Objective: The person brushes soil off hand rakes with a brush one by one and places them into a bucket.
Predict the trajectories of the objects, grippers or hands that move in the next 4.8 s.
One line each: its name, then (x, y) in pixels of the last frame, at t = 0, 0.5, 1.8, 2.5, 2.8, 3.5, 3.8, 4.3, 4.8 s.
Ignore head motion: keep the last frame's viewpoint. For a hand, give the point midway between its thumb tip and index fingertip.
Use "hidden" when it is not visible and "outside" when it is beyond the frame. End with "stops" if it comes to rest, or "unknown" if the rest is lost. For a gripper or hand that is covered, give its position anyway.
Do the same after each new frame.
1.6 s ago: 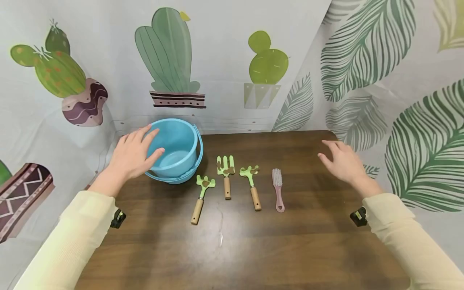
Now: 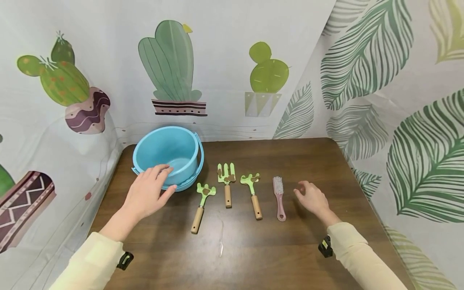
left hand: (175, 178) (183, 189) (194, 205) (194, 207) (194, 207) (194, 209) stops
right hand: (300, 187) (292, 193) (284, 202) (285, 204) (285, 204) (287, 200) stops

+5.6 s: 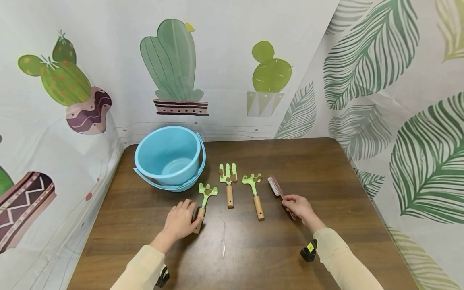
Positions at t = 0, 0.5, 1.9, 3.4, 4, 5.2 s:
pink scrub brush: (281, 194) (283, 190) (285, 185) (285, 185) (278, 185) (251, 186)
green hand rake with wooden handle: (203, 206) (203, 206) (201, 206) (199, 205) (200, 204) (213, 200)
left hand: (200, 212) (202, 213) (201, 213) (197, 212) (199, 210) (212, 204)
right hand: (286, 202) (288, 198) (291, 192) (291, 193) (286, 193) (261, 193)

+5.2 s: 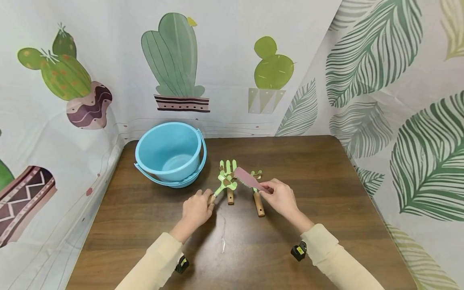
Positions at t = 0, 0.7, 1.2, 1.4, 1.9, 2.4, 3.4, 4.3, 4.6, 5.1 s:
pink scrub brush: (252, 183) (244, 185) (243, 186) (242, 186) (243, 186) (244, 186) (247, 190) (250, 191) (249, 187) (246, 186)
green hand rake with wooden handle: (214, 197) (221, 197) (226, 196) stops
left hand: (213, 201) (221, 201) stops
right hand: (261, 190) (252, 191) (250, 192) (250, 192) (250, 193) (251, 195) (256, 198) (259, 200) (257, 195) (256, 193)

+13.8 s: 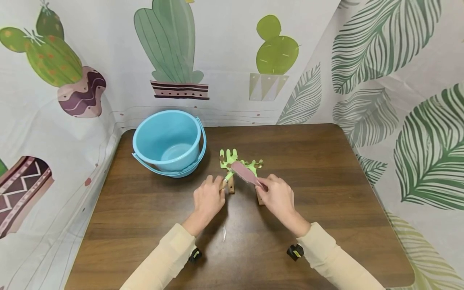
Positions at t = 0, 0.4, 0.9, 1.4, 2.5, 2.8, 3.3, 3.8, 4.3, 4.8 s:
pink scrub brush: (249, 176) (248, 175) (248, 180) (250, 179) (246, 175) (250, 179) (253, 180) (259, 181) (259, 180) (259, 177)
right hand: (259, 184) (258, 182) (256, 188) (259, 186) (258, 183) (260, 186) (264, 187) (269, 188) stops

